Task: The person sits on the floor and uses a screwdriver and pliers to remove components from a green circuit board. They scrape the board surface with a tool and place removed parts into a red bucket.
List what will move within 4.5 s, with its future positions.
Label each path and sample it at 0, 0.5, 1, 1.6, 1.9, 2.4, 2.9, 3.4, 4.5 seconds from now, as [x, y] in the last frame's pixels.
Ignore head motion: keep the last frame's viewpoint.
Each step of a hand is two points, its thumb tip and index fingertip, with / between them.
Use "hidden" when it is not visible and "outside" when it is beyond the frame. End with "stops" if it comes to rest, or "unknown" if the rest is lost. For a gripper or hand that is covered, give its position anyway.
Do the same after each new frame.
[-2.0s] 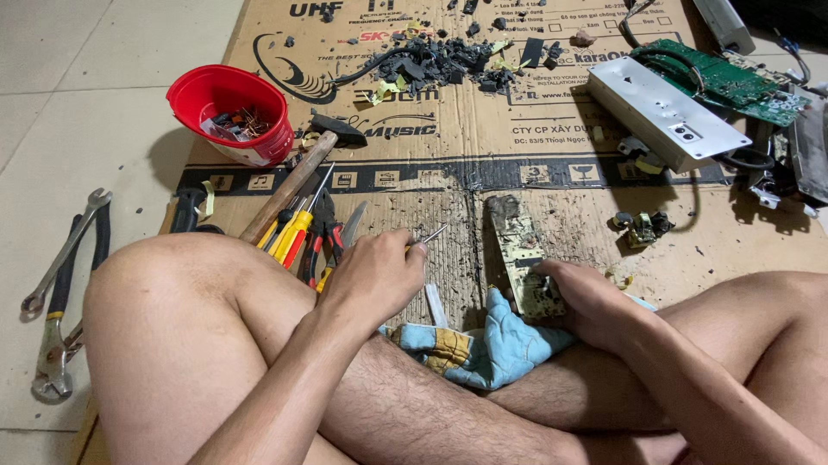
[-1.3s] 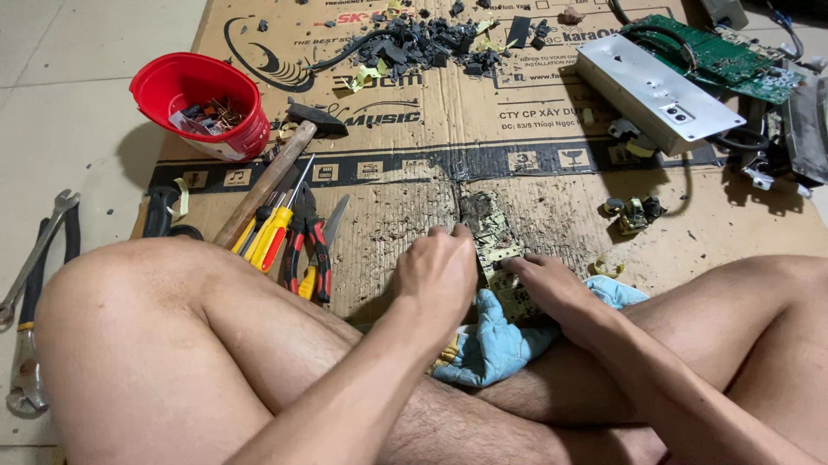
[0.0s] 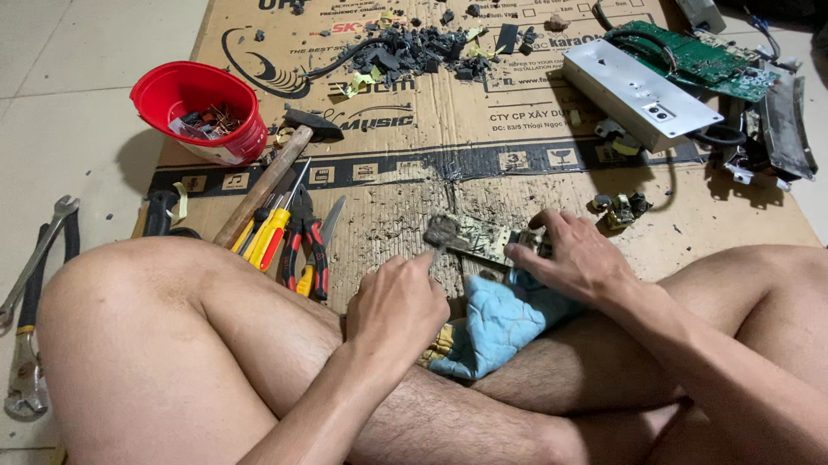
narrow circuit board with gray coating: [489, 242] [483, 258] [480, 258] [480, 257] [483, 255] stops
thin metal screwdriver: [430, 260] [431, 263] [432, 266] [433, 269] [440, 267] [431, 256] [441, 267] [423, 252] [415, 245]
left hand: [421, 288]/[424, 260] [425, 298]/[438, 275] [412, 303]/[423, 274] [419, 321]/[429, 282] [425, 316]/[438, 278] [420, 298]/[426, 266] [426, 322]/[441, 288] [413, 305]/[415, 266] [410, 262]/[411, 251]
right hand: [510, 251]/[539, 234] [493, 280]/[491, 240] [497, 276]/[486, 240] [492, 278]/[493, 244] [489, 277]/[496, 241] stops

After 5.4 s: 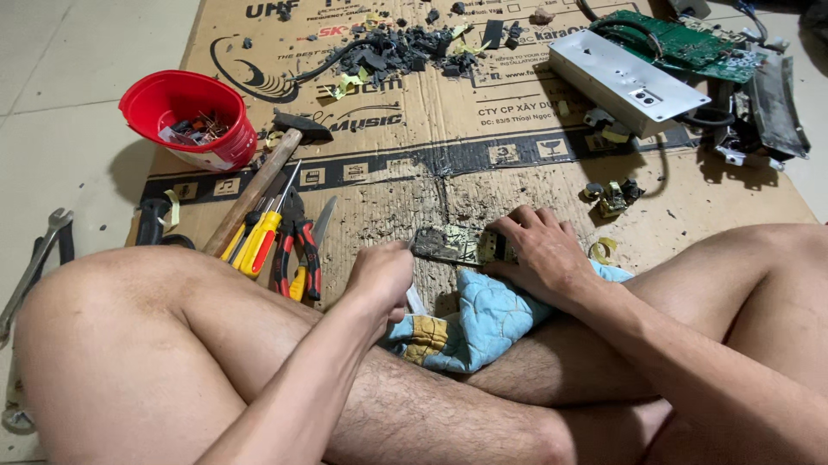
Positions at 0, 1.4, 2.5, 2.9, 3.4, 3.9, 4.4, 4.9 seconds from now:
narrow circuit board with gray coating: [479, 247] [489, 236] [493, 231] stops
thin metal screwdriver: [404, 245] [403, 240] [413, 256] [428, 240] [421, 240] [425, 238] [424, 241] [414, 239]
left hand: [394, 265]/[403, 254] [404, 256]/[410, 251] [417, 267]/[424, 263] [419, 254]/[423, 254] [424, 260]/[436, 255] [424, 256]/[435, 250] [410, 249]/[422, 248] [405, 243]/[417, 243]
right hand: [483, 269]/[493, 230] [498, 257]/[515, 241] [497, 253]/[521, 238] [499, 256]/[522, 243] [497, 257]/[523, 241] [499, 257]/[524, 244] [495, 252]/[522, 241] [504, 250]/[518, 234]

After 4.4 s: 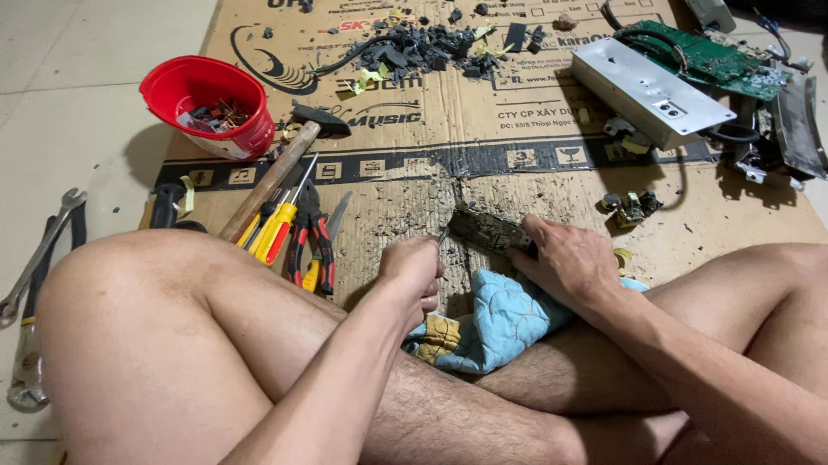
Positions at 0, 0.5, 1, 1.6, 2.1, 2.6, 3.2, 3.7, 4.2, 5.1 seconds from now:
narrow circuit board with gray coating: [510, 236] [511, 236] [503, 259] [504, 262] [503, 261] [509, 239] [497, 234] [501, 241] stops
thin metal screwdriver: [439, 240] [430, 238] [444, 266] [448, 255] [453, 264] [455, 252] [446, 246] [487, 259] [494, 249] [493, 235]
left hand: [425, 247]/[436, 247] [421, 241]/[432, 242] [440, 298]/[453, 281] [443, 293]/[445, 270] [453, 298]/[450, 275] [461, 281]/[467, 266] [453, 262]/[453, 245] [484, 284]/[493, 260] [486, 280]/[493, 252] [499, 265]/[509, 259]
right hand: [510, 255]/[537, 246] [519, 253]/[533, 238] [502, 283]/[501, 238] [497, 286]/[505, 252] [496, 284]/[508, 252] [494, 264]/[526, 241] [474, 249]/[487, 233] [477, 259]/[499, 256] [500, 264]/[500, 263] [491, 261]/[496, 264]

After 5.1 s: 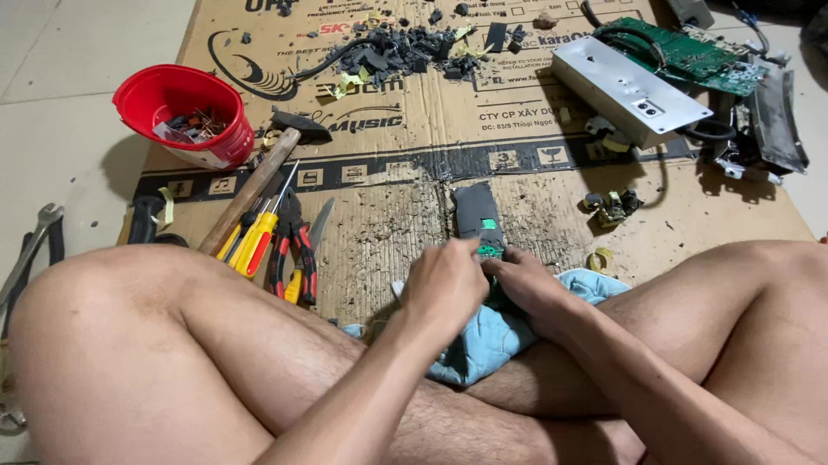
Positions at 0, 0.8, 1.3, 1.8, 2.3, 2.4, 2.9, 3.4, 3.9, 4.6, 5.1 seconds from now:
thin metal screwdriver: [474, 240] [476, 251] [478, 249] [479, 247] [486, 237] [482, 231] [474, 219] [474, 220] [474, 214] [432, 257] [440, 252]
left hand: [479, 270]/[491, 264] [469, 263]/[479, 257] [477, 257]/[480, 249] [485, 262]/[492, 252] [499, 266]/[494, 261] [490, 262]/[490, 253] [475, 246]/[489, 242] [481, 259]/[476, 231] [480, 233]/[480, 224] [429, 287]/[442, 271] [441, 288]/[449, 269]
right hand: [474, 266]/[479, 267] [481, 263]/[484, 267] [481, 262]/[479, 269] [478, 256]/[474, 264] [472, 267]/[476, 272] [468, 262]/[472, 270] [475, 256]/[478, 273] [483, 260]/[481, 268] [474, 252]/[475, 264] [479, 268]/[495, 226] [479, 272]/[492, 230]

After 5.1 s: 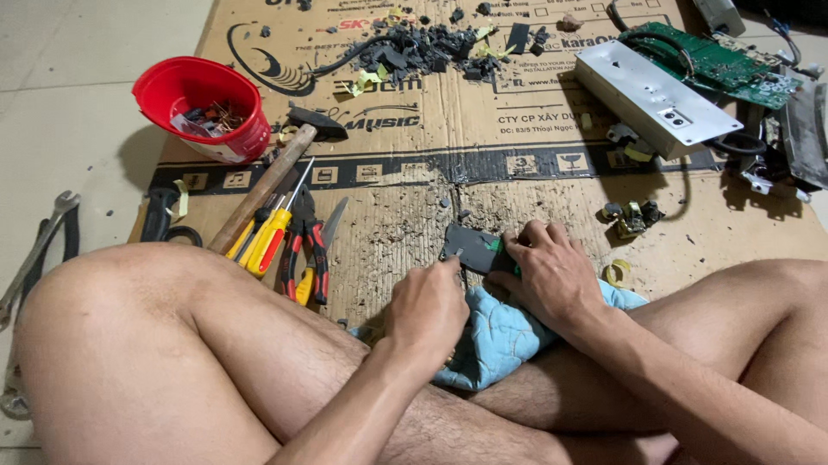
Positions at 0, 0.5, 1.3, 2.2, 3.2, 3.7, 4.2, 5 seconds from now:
narrow circuit board with gray coating: [505, 257] [502, 255] [506, 258] [472, 238] [498, 256] [498, 255] [498, 256] [511, 261]
thin metal screwdriver: [454, 258] [457, 257] [456, 239] [440, 261] [444, 255] [447, 253] [444, 249] [448, 257]
left hand: [455, 296]/[463, 275] [461, 271]/[461, 260] [459, 278]/[463, 257] [441, 284]/[454, 271] [445, 275]/[454, 265] [450, 265]/[450, 258] [445, 262]/[447, 257] [448, 276]/[456, 267]
right hand: [492, 279]/[506, 235] [495, 279]/[504, 239] [495, 277]/[505, 240] [460, 243]/[471, 236] [492, 282]/[503, 255] [492, 278]/[502, 252] [493, 278]/[504, 254] [491, 284]/[499, 241]

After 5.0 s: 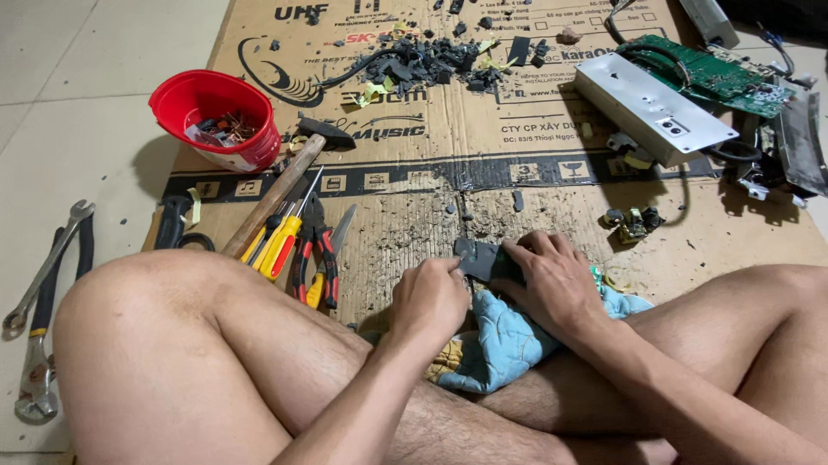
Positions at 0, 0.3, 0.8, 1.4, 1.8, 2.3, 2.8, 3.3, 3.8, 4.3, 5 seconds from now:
thin metal screwdriver: [457, 261] [457, 266] [457, 265] [454, 251] [452, 263] [457, 262] [447, 250] [461, 258] [464, 258] [463, 253] [467, 246]
left hand: [458, 279]/[464, 271] [461, 289]/[468, 282] [457, 294]/[465, 278] [459, 280]/[466, 273] [450, 293]/[461, 291] [449, 268]/[448, 265] [445, 273]/[452, 266] [465, 283]/[469, 266] [460, 284]/[465, 267] [463, 279]/[469, 264] [467, 256]/[469, 253]

